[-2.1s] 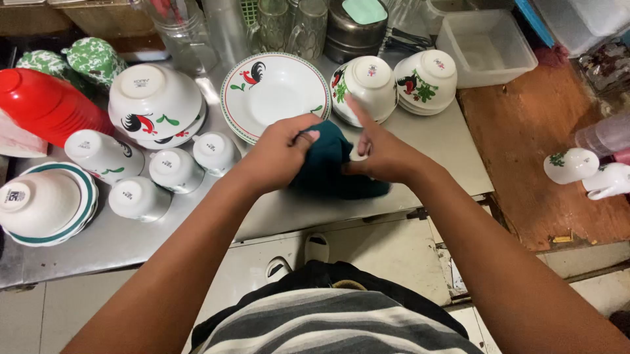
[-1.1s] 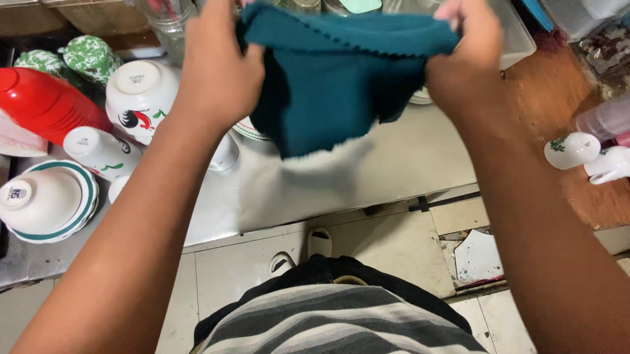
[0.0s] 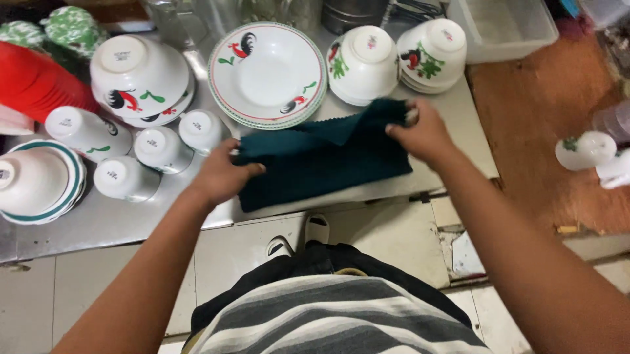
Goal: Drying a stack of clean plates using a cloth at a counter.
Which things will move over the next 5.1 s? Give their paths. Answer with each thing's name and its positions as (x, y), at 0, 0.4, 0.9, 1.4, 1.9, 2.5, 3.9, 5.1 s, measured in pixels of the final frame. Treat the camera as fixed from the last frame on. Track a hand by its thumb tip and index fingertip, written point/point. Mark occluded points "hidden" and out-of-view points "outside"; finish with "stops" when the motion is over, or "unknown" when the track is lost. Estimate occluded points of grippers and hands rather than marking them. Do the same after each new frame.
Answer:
dark teal cloth: (323, 159) (329, 156) (329, 153) (322, 158) (323, 149) (325, 154) (326, 158) (388, 132)
left hand: (256, 167)/(244, 151) (272, 184)/(271, 188) (261, 164)/(261, 151) (238, 145)/(234, 146) (282, 176)/(278, 171) (260, 165)/(229, 148) (245, 143)/(236, 115) (392, 151)/(382, 140)
right hand: (387, 132)/(400, 112) (382, 151)/(394, 148) (400, 130)/(404, 127) (395, 139)/(399, 130) (394, 147)/(397, 143) (397, 160)/(396, 152) (392, 147)/(397, 154) (381, 148)/(373, 140)

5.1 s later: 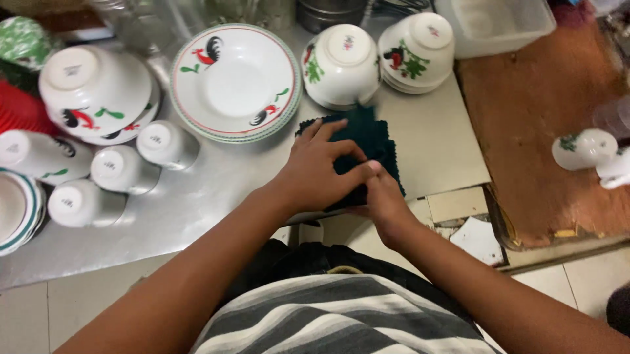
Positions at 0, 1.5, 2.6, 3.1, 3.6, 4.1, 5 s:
dark teal cloth: (362, 146) (294, 117) (295, 36) (215, 79) (231, 91) (262, 102) (262, 113)
white deep plate with rooster pattern and red rim: (235, 81) (229, 86) (234, 92) (226, 120) (230, 129) (249, 137) (280, 144)
left hand: (364, 170)/(353, 157) (205, 108)/(163, 82) (176, 67)/(209, 77) (140, 93)/(183, 91) (129, 119)/(175, 106) (153, 134)/(203, 116) (194, 141)/(237, 126)
right hand: (356, 162)/(349, 152) (322, 97)/(314, 88) (278, 49)/(292, 47) (194, 139)/(192, 72) (209, 148)/(209, 96) (246, 159)/(239, 109) (249, 173)/(235, 123)

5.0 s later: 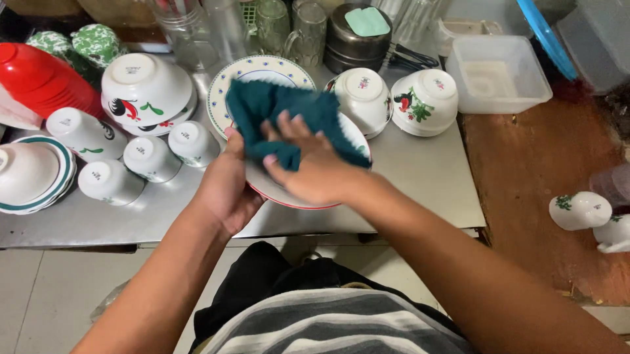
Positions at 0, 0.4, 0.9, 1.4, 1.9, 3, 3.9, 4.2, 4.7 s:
dark teal cloth: (290, 118) (286, 146) (287, 160) (287, 154) (282, 144) (266, 128) (284, 153) (295, 161) (298, 162)
white deep plate with rooster pattern and red rim: (299, 152) (292, 151) (294, 160) (293, 157) (292, 152) (283, 159) (289, 155) (267, 152) (272, 162)
left hand: (231, 128)/(267, 128) (224, 130)/(261, 127) (232, 137)/(265, 138) (230, 134)/(259, 141) (218, 133)/(254, 140) (207, 133)/(244, 131) (220, 131)/(258, 132) (203, 127)/(241, 126) (209, 135)/(248, 137)
right hand: (268, 164)/(266, 124) (259, 183)/(260, 149) (260, 199)/(258, 162) (263, 190)/(258, 160) (257, 183)/(248, 162) (238, 173)/(241, 133) (256, 193)/(256, 162) (287, 204)/(287, 172) (284, 202)/(286, 171)

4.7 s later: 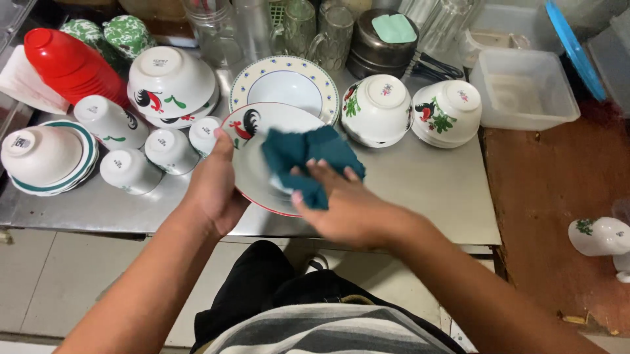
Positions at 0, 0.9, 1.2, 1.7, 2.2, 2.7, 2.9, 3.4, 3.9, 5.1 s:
dark teal cloth: (310, 159) (317, 147) (307, 139) (300, 140) (306, 139) (310, 138) (322, 152) (314, 150) (334, 150) (302, 165)
white deep plate with rooster pattern and red rim: (283, 159) (292, 165) (323, 177) (317, 175) (322, 175) (327, 175) (298, 171) (282, 162) (309, 170) (295, 155)
left hand: (219, 131)/(259, 133) (225, 138)/(264, 138) (258, 142)/(292, 138) (245, 140)/(283, 140) (253, 142)/(291, 144) (254, 145)/(289, 145) (230, 142)/(273, 143) (212, 133)/(258, 134) (242, 139)/(283, 139) (224, 131)/(264, 127)
right hand: (296, 201)/(298, 169) (301, 185)/(305, 147) (281, 178)/(287, 143) (272, 179)/(279, 143) (278, 180)/(278, 146) (279, 183)/(282, 141) (319, 202)/(312, 153) (318, 205)/(307, 155) (328, 204)/(320, 147) (263, 212)/(261, 162)

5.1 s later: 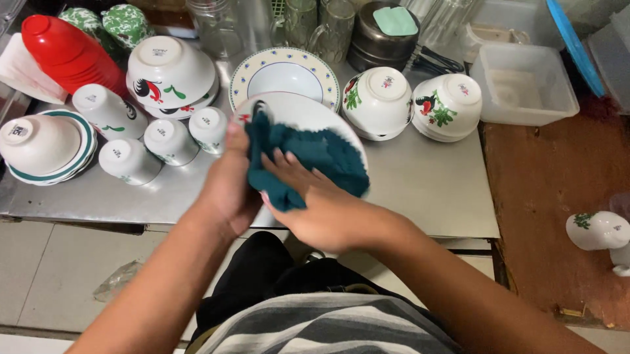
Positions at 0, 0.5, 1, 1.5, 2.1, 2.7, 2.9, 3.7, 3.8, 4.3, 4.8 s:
dark teal cloth: (307, 162) (304, 163) (308, 154) (304, 148) (321, 123) (311, 127) (340, 131) (403, 177) (421, 112) (358, 86) (346, 98)
white deep plate with rooster pattern and red rim: (300, 152) (304, 160) (298, 160) (313, 166) (305, 164) (287, 131) (317, 145) (328, 140) (330, 139) (306, 148) (304, 158)
left hand: (232, 125)/(270, 124) (233, 133)/(274, 133) (238, 133)/(279, 134) (249, 133)/(285, 130) (238, 126)/(277, 122) (295, 131)/(285, 95) (320, 167)/(325, 108) (265, 94)/(298, 101) (271, 104)/(301, 110) (262, 96)/(282, 106) (265, 109)/(284, 118)
right hand: (267, 206)/(266, 158) (267, 201)/(269, 162) (277, 203)/(265, 163) (270, 187)/(275, 146) (291, 177)/(282, 119) (311, 67)/(280, 87) (326, 53)/(306, 66) (403, 178)/(385, 108) (409, 96)/(400, 101) (343, 90)/(338, 102) (332, 98)/(350, 94)

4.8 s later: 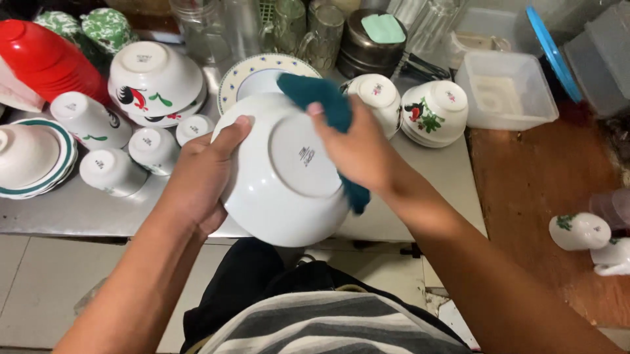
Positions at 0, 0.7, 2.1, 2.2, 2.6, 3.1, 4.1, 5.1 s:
dark teal cloth: (327, 106) (271, 112) (273, 101) (239, 79) (285, 111) (265, 109) (250, 101) (238, 95)
white deep plate with rooster pattern and red rim: (287, 167) (304, 194) (200, 126) (209, 132) (200, 128) (185, 139) (183, 146) (175, 117)
left hand: (245, 119)/(266, 128) (277, 131)/(290, 148) (155, 77)/(184, 91) (181, 91)/(204, 106) (154, 76)/(186, 93) (143, 87)/(176, 103) (128, 99)/(161, 108) (130, 70)/(156, 88)
right hand: (313, 107)/(331, 102) (261, 120)/(269, 93) (251, 94)/(261, 92) (219, 78)/(237, 71) (264, 102)/(271, 99) (246, 105)/(250, 105) (235, 101)/(241, 117) (212, 49)/(216, 67)

